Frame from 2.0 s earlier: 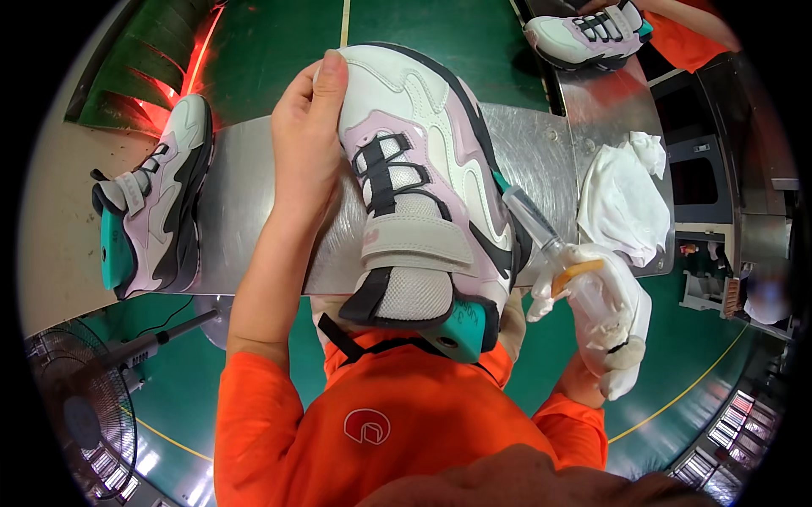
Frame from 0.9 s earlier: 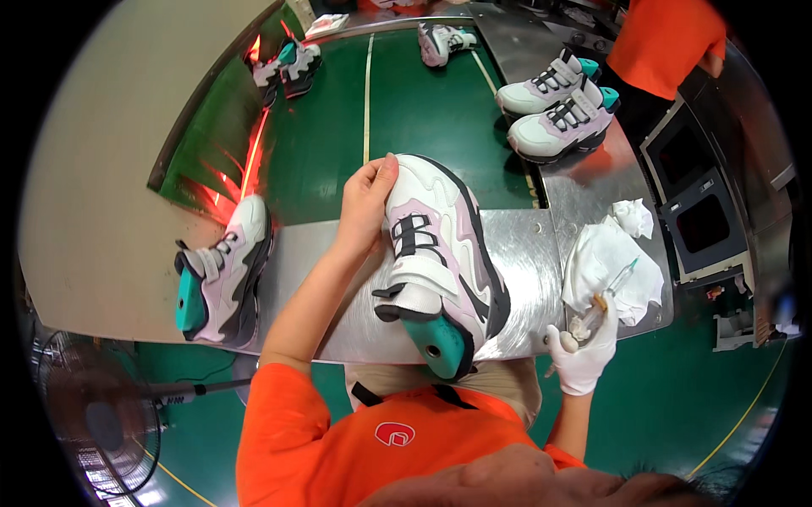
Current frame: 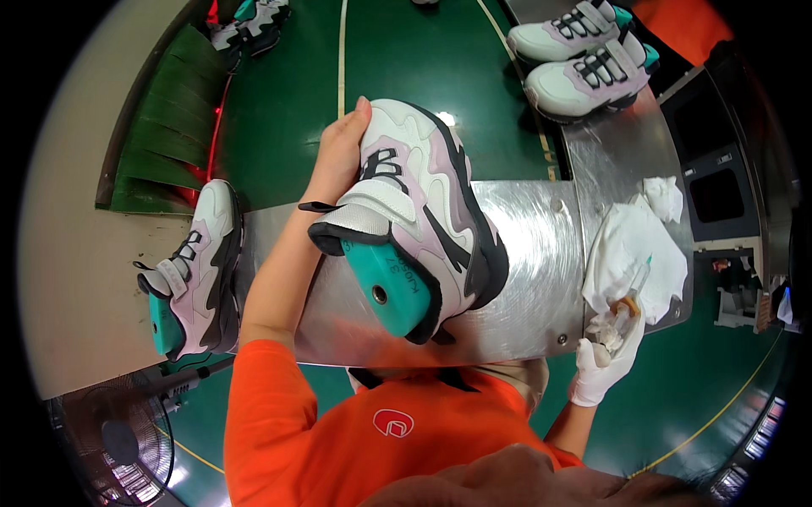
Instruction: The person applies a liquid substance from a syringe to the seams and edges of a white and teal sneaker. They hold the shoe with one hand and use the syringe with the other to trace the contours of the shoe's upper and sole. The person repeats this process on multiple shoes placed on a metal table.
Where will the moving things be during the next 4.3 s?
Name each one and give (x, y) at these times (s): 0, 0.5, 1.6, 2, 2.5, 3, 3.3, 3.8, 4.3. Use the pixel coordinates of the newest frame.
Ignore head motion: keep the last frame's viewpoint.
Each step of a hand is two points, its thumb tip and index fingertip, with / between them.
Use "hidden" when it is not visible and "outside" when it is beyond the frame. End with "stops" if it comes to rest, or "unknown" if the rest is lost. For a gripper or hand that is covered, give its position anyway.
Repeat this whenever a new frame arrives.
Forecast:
white, lilac and teal sneaker: (412, 218) (421, 232) (422, 234) (420, 235) (423, 231) (423, 230) (422, 230) (424, 232) (412, 200)
clear syringe with teal tip: (625, 302) (572, 319) (548, 294) (548, 291) (540, 184) (522, 165) (528, 160) (522, 155) (611, 235)
left hand: (363, 99)/(386, 117) (378, 102)/(398, 121) (381, 101)/(400, 118) (379, 103)/(400, 122) (377, 102)/(401, 119) (377, 102)/(402, 121) (377, 103)/(402, 122) (377, 103)/(403, 121) (361, 81)/(385, 97)
right hand: (573, 332)/(628, 295) (590, 421)/(581, 314) (590, 321)/(569, 286) (600, 348)/(567, 276) (531, 279)/(518, 210) (519, 255)/(498, 205) (529, 251)/(502, 215) (514, 248)/(495, 212) (567, 297)/(582, 254)

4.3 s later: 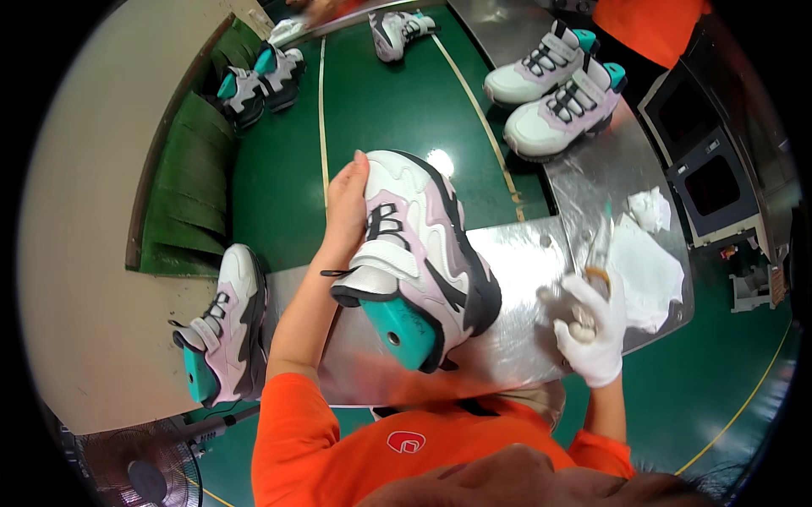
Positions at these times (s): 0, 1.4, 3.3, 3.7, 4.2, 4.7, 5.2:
white, lilac and teal sneaker: (416, 257) (433, 240) (373, 43) (372, 49) stops
white, lilac and teal sneaker: (537, 68) (537, 68) (537, 68) (524, 27) (545, 49) (360, 310) (484, 343)
clear syringe with teal tip: (596, 264) (545, 140) (626, 314) (625, 322) (628, 289) (618, 295) (620, 313)
left hand: (360, 151)/(383, 163) (386, 126)/(408, 142) (360, 73)/(345, 80) (504, 42)/(493, 19) (526, 73)/(506, 48) (356, 304)/(311, 274) (431, 334)/(425, 274)
right hand: (563, 325)/(571, 285) (520, 219)/(510, 180) (573, 349)/(630, 313) (609, 342)/(621, 317) (618, 320)/(630, 290) (572, 328)/(616, 289) (587, 350)/(621, 295)

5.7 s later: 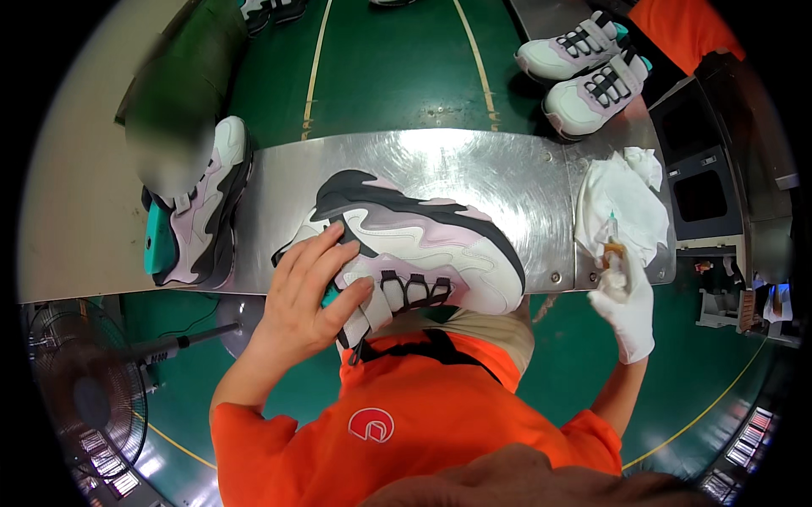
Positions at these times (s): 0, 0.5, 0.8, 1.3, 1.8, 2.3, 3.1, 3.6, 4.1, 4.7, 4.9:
white, lilac and teal sneaker: (412, 253) (408, 244) (410, 244) (409, 241) (405, 238) (403, 239) (409, 237) (409, 240) (414, 246) (415, 262) (414, 261)
clear syringe with teal tip: (614, 247) (610, 241) (627, 269) (624, 263) (526, 228) (514, 224) (536, 233) (566, 267) (581, 296) (579, 309) (580, 314)
left hand: (358, 293)/(369, 279) (358, 281)/(368, 270) (353, 272)/(360, 265) (362, 285)/(358, 258) (367, 269)/(377, 258) (369, 265)/(381, 254) (365, 270)/(374, 252) (369, 269)/(378, 244) (374, 286)/(378, 258) (395, 329)/(386, 302) (394, 328)/(386, 303)
right hand: (590, 298)/(609, 247) (610, 287)/(617, 239) (660, 327)/(644, 319) (630, 317)/(629, 263) (617, 271)/(531, 208) (618, 265)/(519, 214) (642, 289)/(544, 230) (656, 333)/(578, 258) (654, 360)/(585, 287) (629, 376)/(569, 301) (631, 377)/(567, 305)

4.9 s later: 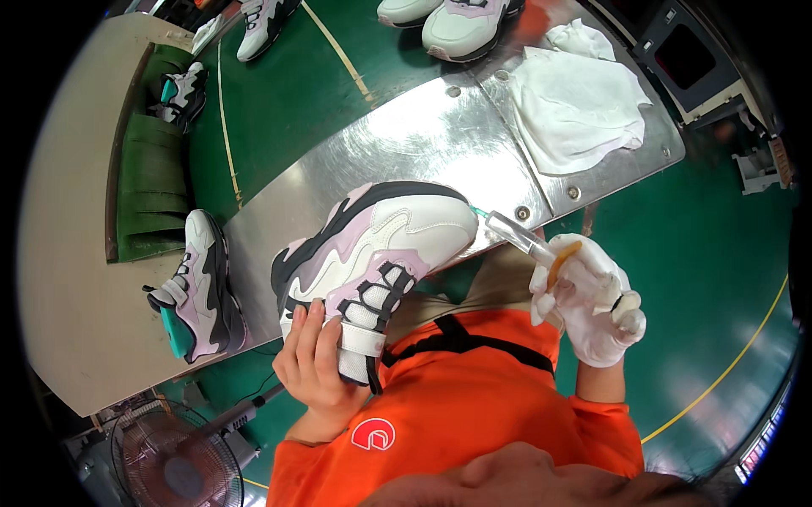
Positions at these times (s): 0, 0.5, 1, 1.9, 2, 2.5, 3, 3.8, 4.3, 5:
white, lilac and teal sneaker: (368, 264) (366, 259) (359, 219) (346, 221) (332, 230) (249, 267) (263, 230) (322, 221) (332, 225) (331, 226)
clear syringe with teal tip: (546, 255) (524, 274) (486, 257) (486, 256) (493, 256) (270, 209) (312, 169) (476, 180) (429, 187) (418, 176)
left hand: (361, 335)/(331, 317) (361, 328)/(326, 304) (328, 273)/(287, 226) (440, 200)/(451, 183) (427, 199)/(439, 174) (187, 220)/(200, 147) (183, 190)/(202, 153) (337, 244)/(298, 209) (324, 212)/(306, 186) (345, 219)/(304, 193)
right hand: (638, 322)/(539, 247) (547, 395)/(530, 260) (483, 366)/(485, 265) (497, 368)/(485, 265) (531, 377)/(499, 268) (445, 398)/(295, 180) (377, 235)/(332, 163) (457, 284)/(466, 219) (405, 262)/(396, 223) (404, 254)/(391, 219)

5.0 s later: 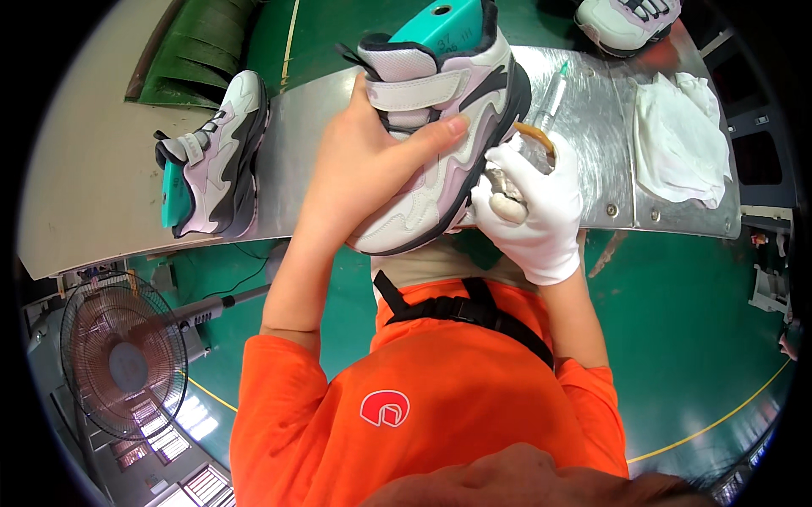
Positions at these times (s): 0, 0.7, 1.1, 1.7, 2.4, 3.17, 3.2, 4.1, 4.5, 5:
white, lilac and teal sneaker: (438, 127) (441, 128) (444, 124) (428, 120) (424, 9) outside stops
white, lilac and teal sneaker: outside outside outside outside outside outside outside (434, 104) (416, 162) (416, 175)
clear syringe with teal tip: (542, 124) (575, 104) (613, 109) (551, 99) (659, 160) (655, 208) (651, 203) (666, 163) (672, 180) (651, 212)
left hand: (460, 126)/(407, 85) (465, 131)/(404, 92) (461, 124)/(410, 79) (433, 92)/(405, 70) outside unknown
right hand: (487, 194)/(498, 151) (509, 142)/(531, 118) (536, 125)/(565, 103) (480, 123)/(522, 104) (605, 179)/(669, 155) (608, 211)/(641, 205) (607, 209)/(641, 202) (629, 172)/(667, 145) (647, 223)/(673, 173) (726, 297)/(661, 205)

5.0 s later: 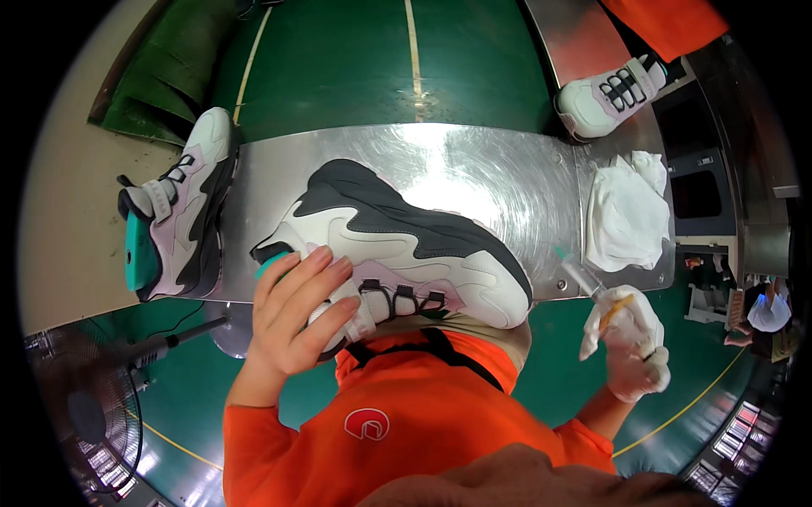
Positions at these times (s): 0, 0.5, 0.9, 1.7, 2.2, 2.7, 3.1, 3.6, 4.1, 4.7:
white, lilac and teal sneaker: (396, 253) (399, 253) (400, 266) (393, 276) (398, 273) (403, 268) (431, 241) (432, 208) (410, 208) (500, 303)
clear syringe with teal tip: (601, 298) (572, 305) (582, 310) (578, 329) (576, 342) (562, 349) (536, 320) (507, 303) (504, 300) (637, 353)
left hand: (343, 305)/(351, 298) (342, 304)/(350, 292) (354, 317)/(352, 299) (368, 338)/(366, 331) unknown
right hand: (657, 364)/(608, 285) (656, 381)/(575, 296) (650, 388)/(580, 297) (629, 402)/(574, 319) (623, 425)/(569, 327) (550, 454)/(563, 337) (496, 413)/(537, 330) (471, 381)/(509, 309) (474, 380)/(497, 308) (587, 441)/(629, 361)

